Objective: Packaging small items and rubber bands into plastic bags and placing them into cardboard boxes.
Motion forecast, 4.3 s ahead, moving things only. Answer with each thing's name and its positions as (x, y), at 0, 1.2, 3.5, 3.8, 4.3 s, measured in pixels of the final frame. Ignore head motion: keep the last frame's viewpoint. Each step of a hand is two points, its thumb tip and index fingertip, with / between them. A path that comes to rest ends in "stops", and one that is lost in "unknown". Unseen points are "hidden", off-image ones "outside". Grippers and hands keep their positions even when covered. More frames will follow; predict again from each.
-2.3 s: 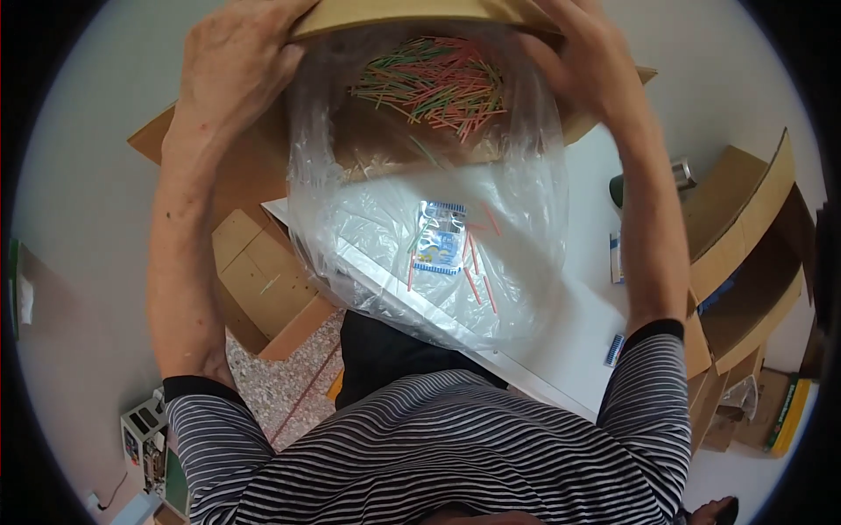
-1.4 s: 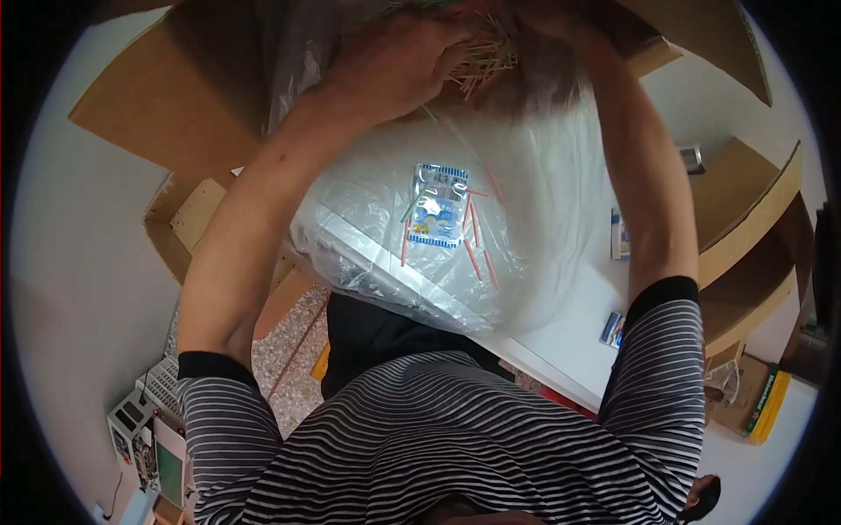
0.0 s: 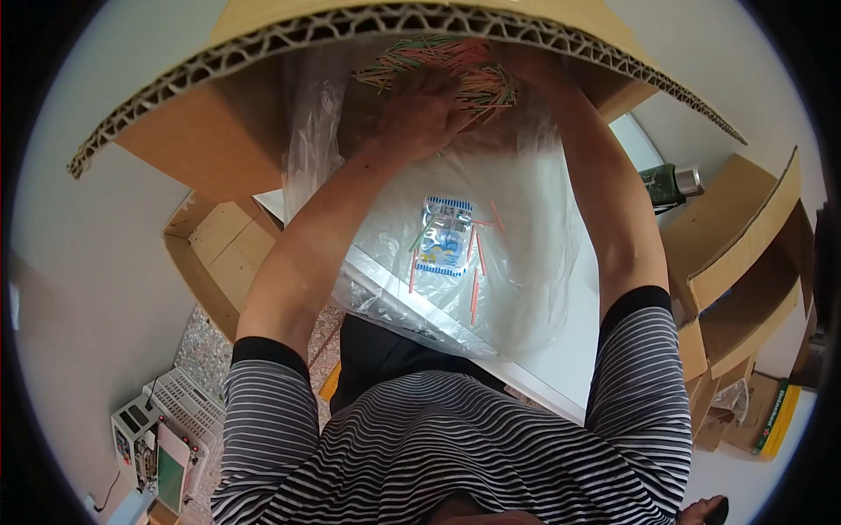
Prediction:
pile of multicolored sticks: (440, 66) hidden (435, 85) (452, 78) (452, 78)
small bundle of pink sticks: hidden hidden (480, 76) (481, 156) (474, 205)
left hand: (462, 114)/(461, 81) (310, 162)/(305, 139) (438, 111)/(432, 100) (433, 90)/(447, 93) (482, 135)/(485, 180)

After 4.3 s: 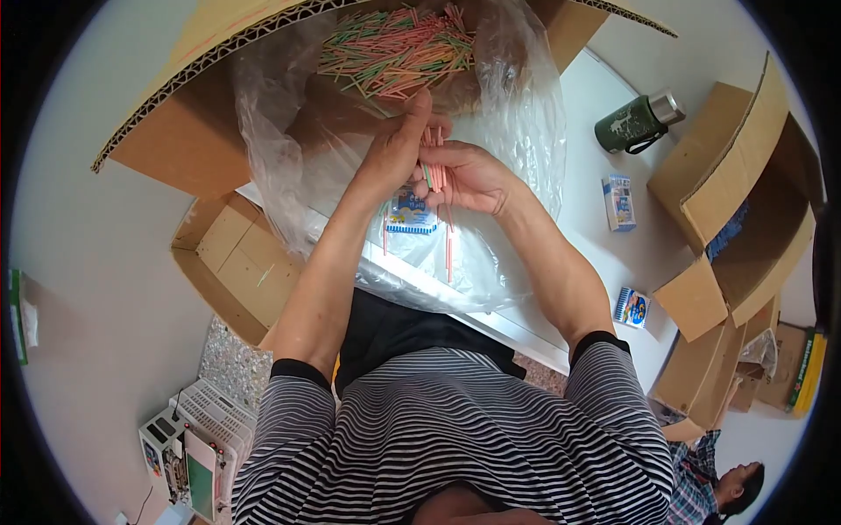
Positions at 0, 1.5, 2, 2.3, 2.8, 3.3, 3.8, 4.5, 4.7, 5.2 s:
small bundle of pink sticks: (432, 160) (477, 155) (480, 151) (482, 151) (515, 147) (520, 145) (522, 145) (526, 157) (512, 159) (491, 169)
blue and white printed packet: (411, 210) (411, 210) (419, 178) (416, 160) (446, 175) (407, 159) (431, 167) (472, 213) (469, 210) (474, 206)
left hand: (420, 91)/(443, 137) (396, 175)/(380, 176) (405, 169)/(383, 172) (390, 147)/(380, 145) (428, 160)/(427, 168) (381, 148)/(374, 146) (422, 155)/(425, 158) (470, 204)/(467, 213) (466, 199)/(464, 207) (466, 193)/(470, 185)
right hand: (425, 143)/(407, 161) (463, 160)/(454, 157) (466, 156)/(462, 158) (470, 156)/(463, 160) (515, 129)/(490, 136) (522, 124)/(499, 133) (528, 122)/(502, 129) (533, 136)/(504, 149) (515, 140)/(487, 155) (506, 137)/(462, 136)

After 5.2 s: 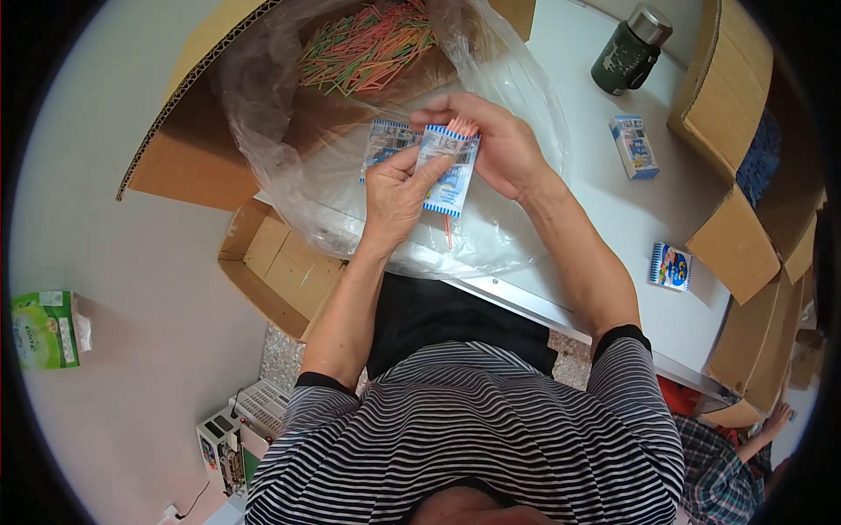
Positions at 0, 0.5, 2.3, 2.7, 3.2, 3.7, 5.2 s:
small bundle of pink sticks: (461, 130) (455, 111) hidden hidden hidden hidden hidden
small bundle of pink sticks: hidden hidden hidden hidden hidden (404, 113) (433, 70)
blue and white printed packet: (447, 169) (442, 143) (529, 131) stops
blue and white printed packet: (389, 144) (389, 144) (388, 148) (380, 149) (359, 145) (321, 84) (411, 146)
left hand: (445, 159)/(451, 151) (437, 142)/(440, 136) (368, 151)/(366, 148) (367, 154)/(367, 153) (353, 143)/(360, 144) (310, 82)/(326, 76) (396, 144)/(402, 141)
right hand: (460, 93)/(421, 105) (446, 135)/(438, 123) (397, 39)/(389, 35) (380, 48)/(376, 18) (383, 28)/(380, 19) (382, 108)/(392, 125) (446, 48)/(416, 50)

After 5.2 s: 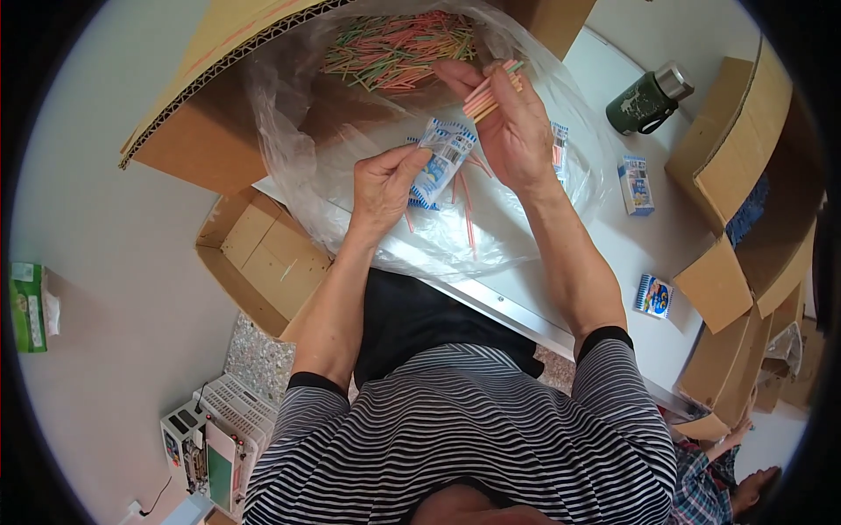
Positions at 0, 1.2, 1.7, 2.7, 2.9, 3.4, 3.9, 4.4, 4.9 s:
small bundle of pink sticks: hidden hidden hidden hidden (418, 73) (448, 153) (483, 124) (521, 102) (497, 116)
blue and white printed packet: (440, 157) (525, 140) (547, 152) stops
blue and white printed packet: (419, 196) (419, 196) (425, 166) (338, 126) (338, 73) (478, 97) (406, 120) (449, 163) (459, 171)
left hand: (426, 153)/(429, 150) (415, 149)/(395, 147) (417, 165)/(399, 166) (336, 126)/(351, 131) (325, 76)/(345, 73) (462, 86)/(463, 92) (391, 109)/(398, 114) (447, 154)/(450, 160) (459, 160)/(462, 163)
right hand: (508, 73)/(479, 67) (521, 139)/(520, 134) (460, 92)/(456, 81) (407, 36)/(407, 21) (397, 63)/(393, 73) (444, 123)/(430, 148) (474, 126)/(472, 124) (522, 86)/(497, 95) (496, 104)/(479, 121)

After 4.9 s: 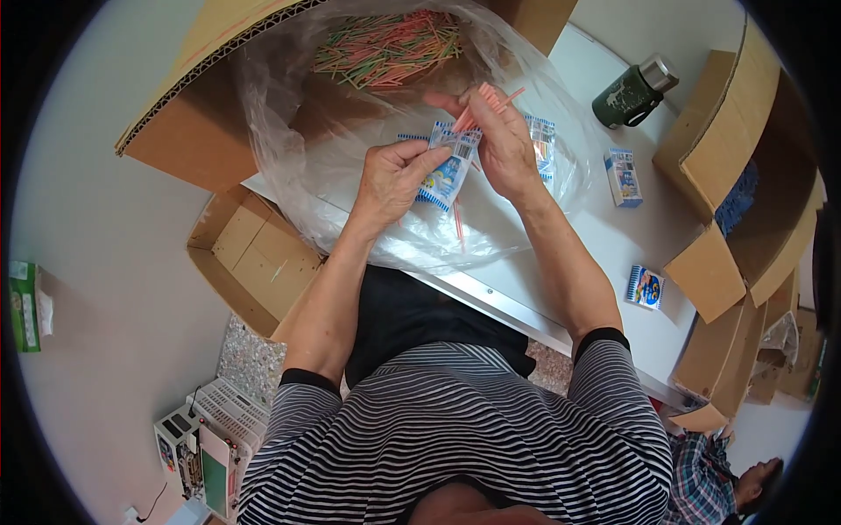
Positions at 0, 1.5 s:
blue and white printed packet: (445, 165) (518, 160)
blue and white printed packet: (411, 140) (413, 167)
left hand: (445, 153)/(448, 157) (405, 163)/(391, 166)
right hand: (479, 97)/(463, 113) (442, 72)/(440, 62)

